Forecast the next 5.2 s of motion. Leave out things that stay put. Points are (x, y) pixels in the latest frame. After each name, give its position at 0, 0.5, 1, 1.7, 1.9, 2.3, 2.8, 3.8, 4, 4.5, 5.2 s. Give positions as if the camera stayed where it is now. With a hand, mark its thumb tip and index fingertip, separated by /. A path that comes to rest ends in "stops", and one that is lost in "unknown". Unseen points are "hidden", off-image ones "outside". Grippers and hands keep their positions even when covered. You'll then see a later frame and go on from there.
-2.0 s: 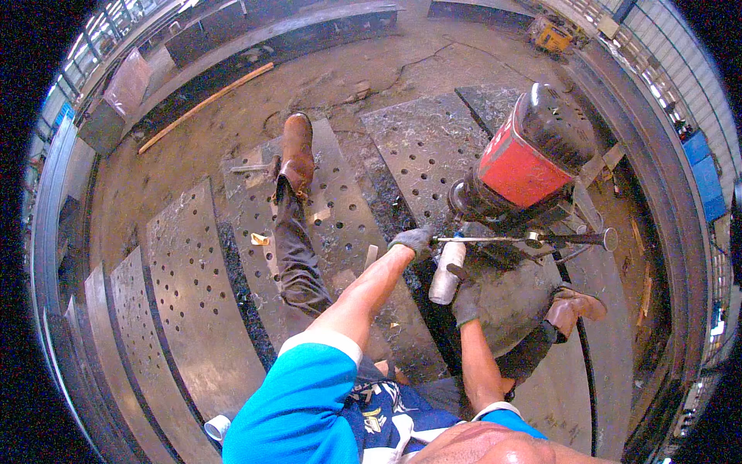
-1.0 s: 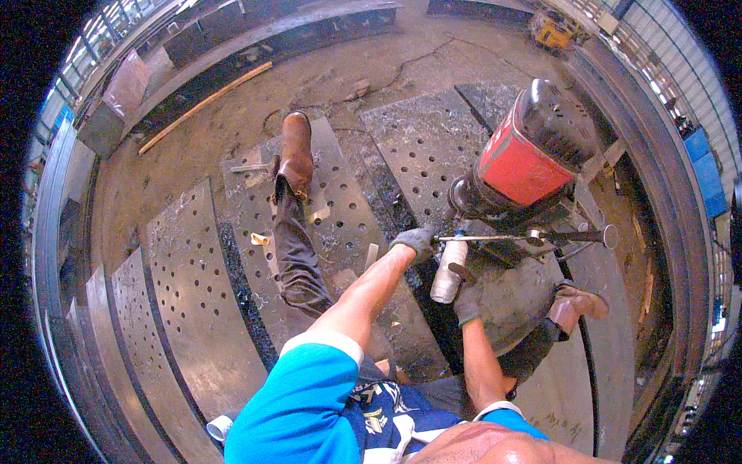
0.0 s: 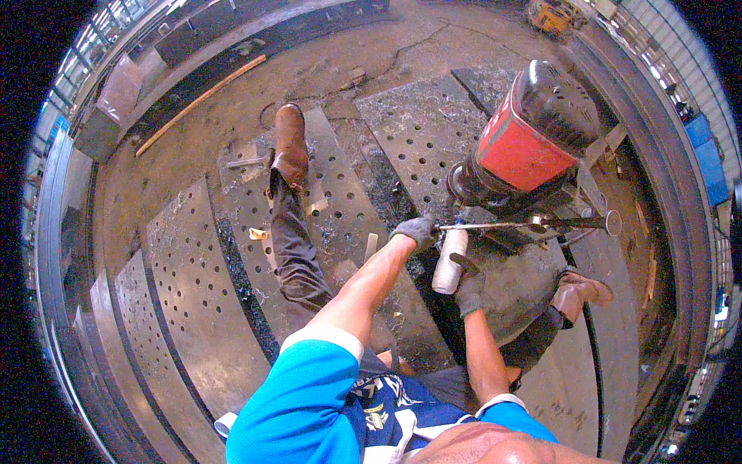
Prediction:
left hand: (432, 232)/(430, 221) (437, 238)/(435, 227) (432, 233)/(427, 224) (430, 238)/(426, 225) (441, 237)/(436, 224) (442, 243)/(439, 229) (442, 241)/(435, 229) (436, 243)/(432, 234) (436, 241)/(432, 226) (430, 236)/(428, 221) (440, 245)/(437, 231)

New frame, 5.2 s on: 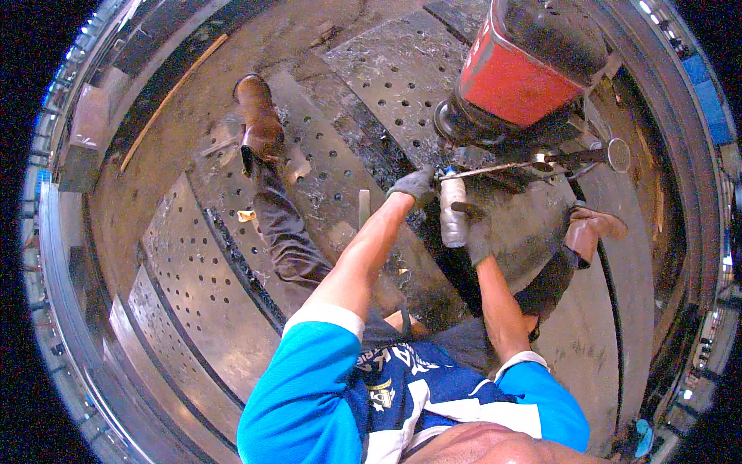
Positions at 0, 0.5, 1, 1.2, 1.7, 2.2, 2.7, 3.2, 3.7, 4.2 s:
plastic bottle with blue cap: (453, 210) (448, 205) (451, 206) (451, 206) (453, 205) (457, 208) (470, 235) (585, 250) (588, 295) (547, 308)
red and black magnetic drill with feed handle: (516, 100) (505, 97) (504, 97) (504, 96) (505, 96) (507, 97) (498, 104) (472, 85) (590, 177) (483, 82)
left hand: (433, 189)/(427, 175) (428, 189)/(421, 177) (431, 191)/(426, 177) (431, 191)/(429, 171) (429, 190)/(425, 177) (434, 192)/(432, 177) (422, 188)/(416, 176) (403, 171)/(391, 164) (655, 149)/(642, 104) (631, 248)/(630, 218)
right hand: (464, 208)/(453, 207) (464, 201)/(448, 207) (475, 201)/(453, 208) (478, 202)/(451, 208) (479, 202)/(455, 207) (475, 203)/(458, 208) (477, 240)/(459, 238) (574, 278)/(570, 261) (573, 292)/(578, 283) (523, 300)/(527, 293)

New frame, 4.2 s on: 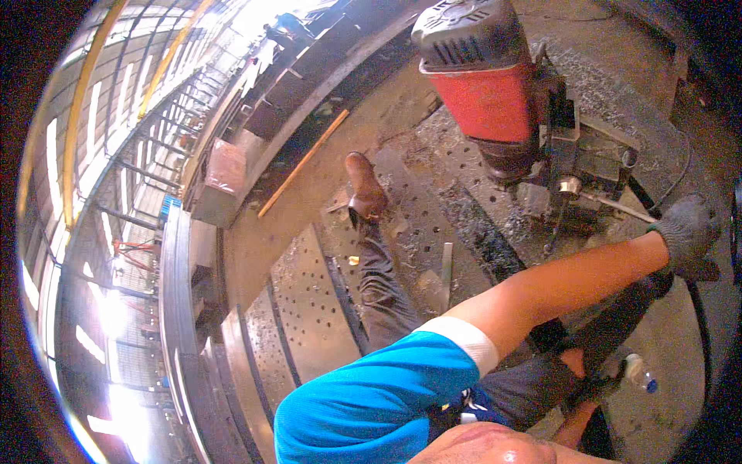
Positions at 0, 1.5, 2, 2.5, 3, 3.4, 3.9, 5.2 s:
flat metal strip: (446, 275) (446, 275) (446, 275) (445, 278) (474, 240) (503, 230) (505, 236) (533, 265)
red and black magnetic drill with feed handle: (518, 128) (520, 115) (551, 169) (567, 181) (490, 149) (486, 151) (486, 153) (599, 200)
left hand: (707, 274)/(704, 233) (712, 224)/(708, 190) (577, 256)/(567, 227) (452, 302)/(443, 295) (470, 249)/(467, 246) (500, 231)/(498, 229) (500, 236)/(500, 235) (511, 277)/(521, 268)
right hand: (612, 363)/(619, 356) (648, 229)/(652, 210) (674, 229)/(678, 210) (631, 244)/(633, 232) (609, 241)/(614, 231) (611, 249)/(617, 238) (617, 255)/(626, 242) (643, 267)/(654, 249)

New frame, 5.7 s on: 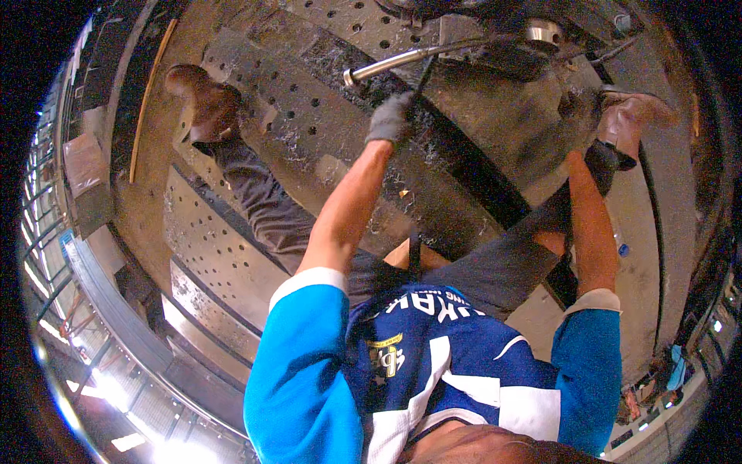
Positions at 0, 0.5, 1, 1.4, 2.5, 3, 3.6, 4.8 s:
flat metal strip: (420, 87) (386, 41) (411, 3) outside (314, 174) stops
red and black magnetic drill with feed handle: (499, 21) (525, 17) (578, 20) (643, 47) outside outside outside outside
left hand: (403, 108)/(400, 92) (383, 57)/(384, 49) (399, 22)/(397, 19) outside (323, 69)/(280, 59) unknown
right hand: (569, 111)/(580, 99) (573, 123)/(586, 111) (588, 135)/(594, 124) (610, 162)/(607, 156) (599, 99)/(599, 93) (630, 54)/(625, 42) (621, 102)/(620, 92) (628, 83)/(628, 68)

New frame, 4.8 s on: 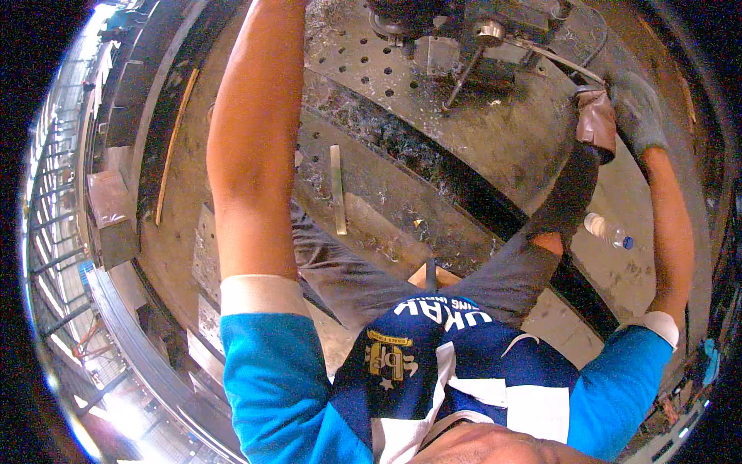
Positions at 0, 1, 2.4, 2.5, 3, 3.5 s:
red and black magnetic drill with feed handle: (458, 23) (463, 34) (464, 58) stops
right hand: (614, 92)/(613, 77) (559, 104)/(557, 98) (601, 99)/(602, 93) (602, 99)/(603, 93) (605, 98)/(607, 90) (607, 99)/(609, 89)

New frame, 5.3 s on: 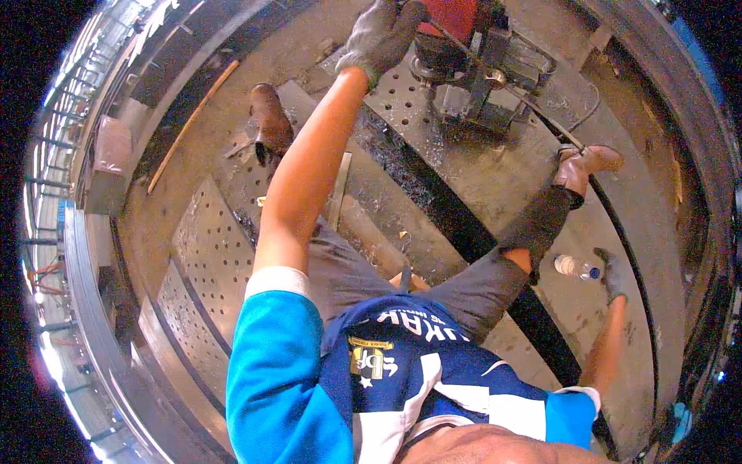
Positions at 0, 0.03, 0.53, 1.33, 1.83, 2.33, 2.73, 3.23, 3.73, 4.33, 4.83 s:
plastic bottle with blue cap: (576, 268) (576, 268) (569, 252) (470, 130) (365, 87) (375, 106) (371, 102) (364, 106) (382, 91) (387, 110) hidden
red and black magnetic drill with feed handle: (466, 52) (467, 52) (461, 22) stops
left hand: (415, 7)/outside (410, 7)/outside (329, 64)/(311, 44) (475, 154)/(484, 93) (368, 104)/(362, 87) (393, 107)/(390, 94) (389, 108)/(391, 94) (385, 107)/(382, 98) (401, 107)/(388, 79) (396, 112)/(393, 103) unknown
right hand: (606, 253)/(600, 250) (600, 253)/(594, 250) (589, 236)/(586, 235) (528, 97)/(515, 101) (405, 6)/(393, 7) (402, 21)/(401, 28) (406, 26)/(406, 26) (393, 30)/(392, 32) (408, 34)/(396, 30) (407, 36)/(395, 33) (411, 32)/(402, 30)

